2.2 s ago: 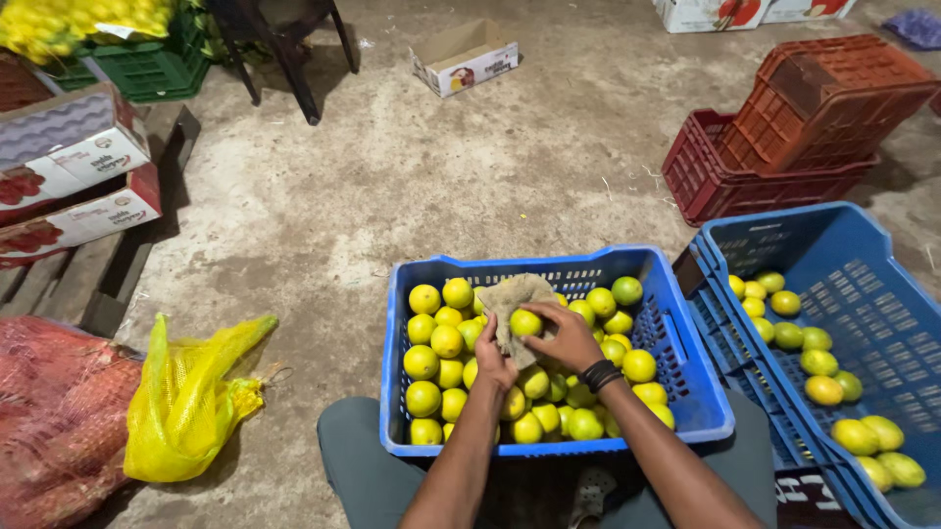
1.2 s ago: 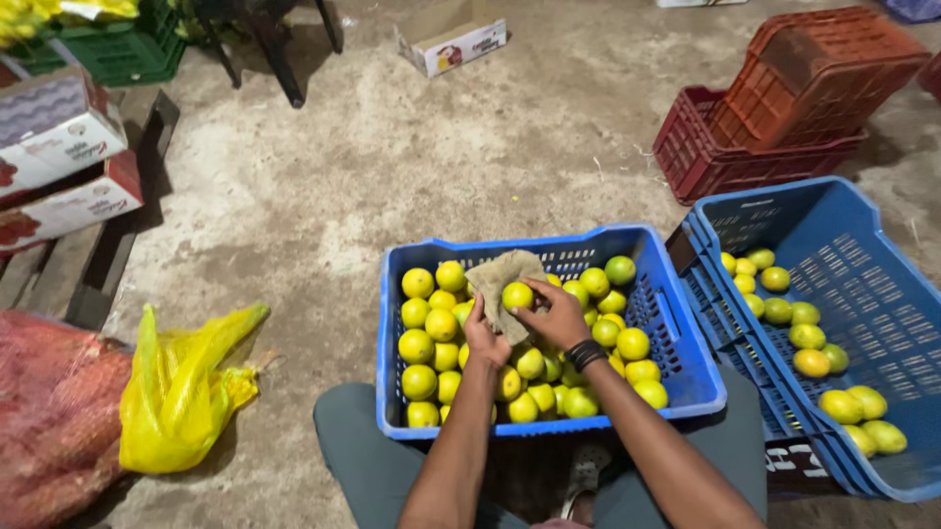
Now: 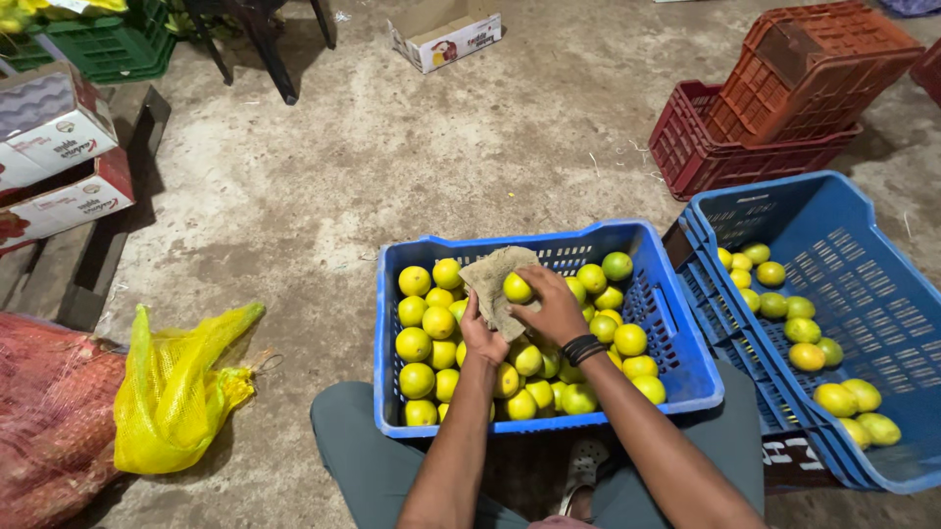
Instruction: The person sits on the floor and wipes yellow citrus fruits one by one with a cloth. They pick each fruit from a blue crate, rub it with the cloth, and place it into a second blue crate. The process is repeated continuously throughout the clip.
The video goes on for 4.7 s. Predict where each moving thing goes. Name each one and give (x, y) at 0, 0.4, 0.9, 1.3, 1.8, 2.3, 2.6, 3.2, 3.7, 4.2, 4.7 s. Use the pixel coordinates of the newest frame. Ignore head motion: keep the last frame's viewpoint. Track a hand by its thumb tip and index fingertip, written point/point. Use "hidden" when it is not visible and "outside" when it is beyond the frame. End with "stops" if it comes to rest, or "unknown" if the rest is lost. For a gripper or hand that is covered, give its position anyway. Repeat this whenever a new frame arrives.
yellow citrus fruit: (518, 287) (509, 290) (517, 289) (512, 294) (512, 292) (509, 300) (513, 293) (514, 305) (515, 303) (515, 301) (526, 291)
right hand: (510, 308)/(518, 272) (509, 306)/(512, 273) (505, 299)/(513, 273) (509, 289)/(514, 273) (512, 312)/(515, 273) (520, 320)/(514, 289) (510, 314)/(511, 274) (506, 321)/(507, 284) (509, 322)/(508, 294) (516, 322)/(520, 287) (524, 307)/(524, 275)

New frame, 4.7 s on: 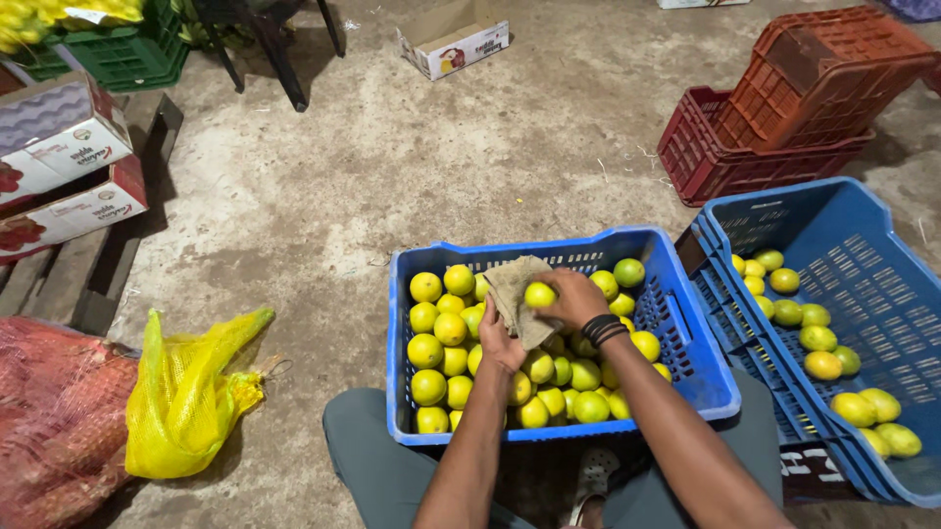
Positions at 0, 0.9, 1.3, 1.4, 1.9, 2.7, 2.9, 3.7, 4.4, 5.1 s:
yellow citrus fruit: (540, 295) (534, 307) (531, 307) (530, 307) (536, 291) (526, 305) (521, 312) (526, 291) (532, 295) (527, 308)
right hand: (538, 312)/(538, 280) (534, 327)/(530, 298) (525, 322)/(521, 293) (530, 326)/(525, 296) (535, 313)/(536, 278) (519, 320)/(518, 289) (521, 330)/(515, 299) (524, 309)/(532, 275) (525, 310)/(523, 274) (528, 323)/(521, 291)

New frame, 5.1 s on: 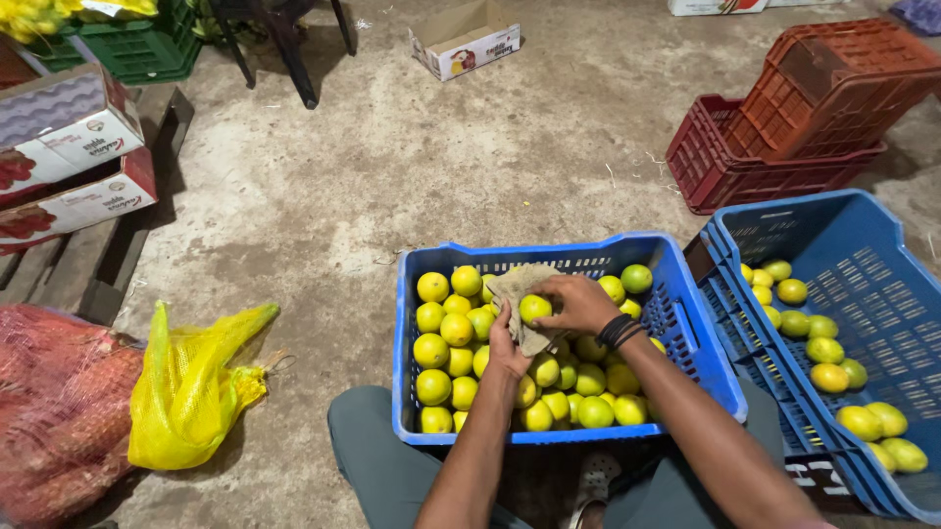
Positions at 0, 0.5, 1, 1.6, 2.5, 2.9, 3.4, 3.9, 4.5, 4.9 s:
yellow citrus fruit: (535, 310) (537, 304) (537, 302) (531, 315) (801, 318) (871, 402) hidden hidden hidden hidden
green citrus fruit: (637, 279) (637, 279) (637, 279) (637, 279) (637, 279) (633, 276) (622, 301) (551, 308) (542, 309) (540, 302)
left hand: (504, 299)/(531, 290) (503, 299)/(531, 290) (504, 297)/(533, 289) (500, 300)/(530, 292) (487, 299)/(512, 284) (492, 298)/(506, 284) (488, 295)/(510, 280) (504, 294)/(531, 284) (516, 303)/(541, 300) (508, 302)/(530, 294)
right hand: (537, 326)/(531, 293) (538, 320)/(531, 291) (539, 318)/(533, 286) (530, 330)/(520, 300) (722, 269)/(748, 249) (631, 293)/(624, 275) (617, 303)/(626, 286) (552, 331)/(547, 296) (538, 324)/(531, 293) (535, 322)/(524, 291)

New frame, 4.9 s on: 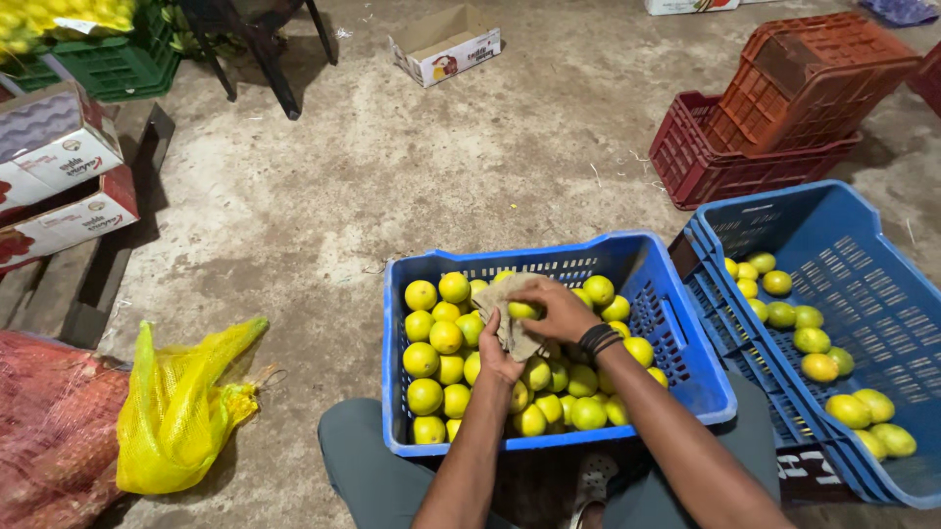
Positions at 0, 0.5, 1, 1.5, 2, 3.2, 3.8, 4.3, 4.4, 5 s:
green citrus fruit: (523, 307) (525, 309) (523, 320) (525, 320) (529, 312) (524, 327) (531, 319) (525, 310) (525, 319) (530, 326)
right hand: (521, 327)/(509, 296) (520, 325)/(513, 294) (520, 334)/(510, 303) (527, 337)/(516, 303) (538, 329)/(518, 296) (529, 343)/(519, 311) (537, 338)/(529, 301) (532, 334)/(516, 300) (527, 336)/(513, 302) (528, 343)/(522, 306)

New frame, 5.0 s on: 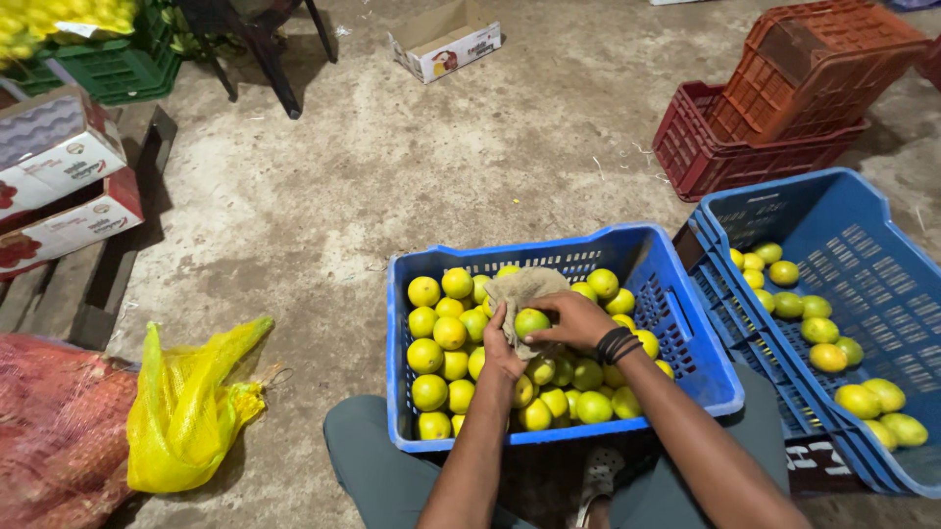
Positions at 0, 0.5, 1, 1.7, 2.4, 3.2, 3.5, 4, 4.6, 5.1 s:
left hand: (502, 304)/(527, 296) (498, 303)/(523, 293) (493, 303)/(513, 291) (492, 304)/(518, 290) (487, 304)/(508, 292) (491, 309)/(515, 296) stops
right hand: (530, 341)/(523, 303) (525, 336)/(524, 302) (525, 330)/(516, 293) (521, 316)/(520, 281) (518, 335)/(514, 297) (523, 337)/(513, 300) (522, 338)/(514, 302) (519, 334)/(515, 299) (517, 336)/(517, 294) (530, 329)/(522, 300)

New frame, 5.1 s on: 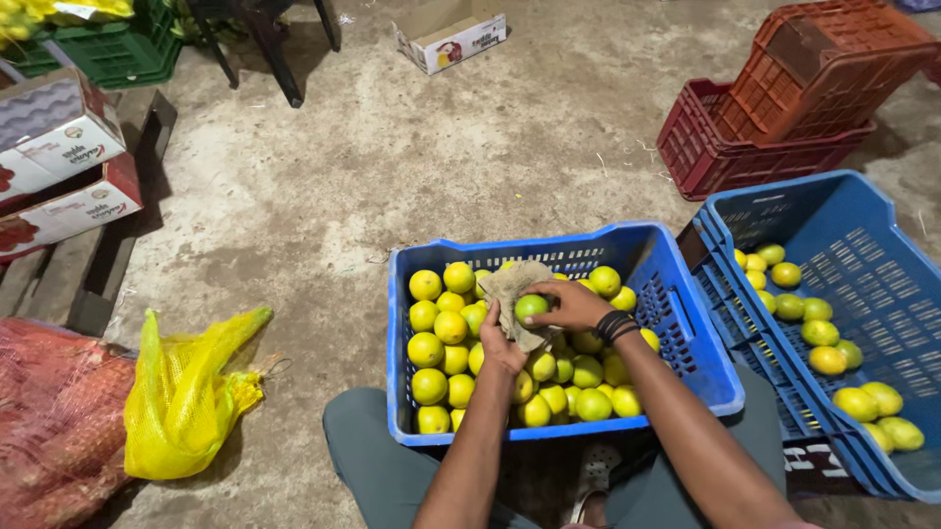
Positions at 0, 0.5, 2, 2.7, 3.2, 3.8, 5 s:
green citrus fruit: (531, 309) (601, 301) (794, 343) stops
yellow-green citrus fruit: hidden hidden hidden (539, 281) (519, 312) (527, 311) (533, 294)
left hand: (495, 301)/(521, 287) (483, 301)/(506, 283) (472, 299)/(493, 279) (485, 295)/(508, 281) (485, 294)/(515, 283) (495, 300)/(522, 290) (498, 295)/(524, 284)
right hand: (531, 323)/(523, 293) (590, 320)/(600, 283) (564, 387)/(548, 345) (545, 305)/(547, 267) (525, 320)/(526, 295) (526, 326)/(526, 295) (525, 314)/(527, 278)

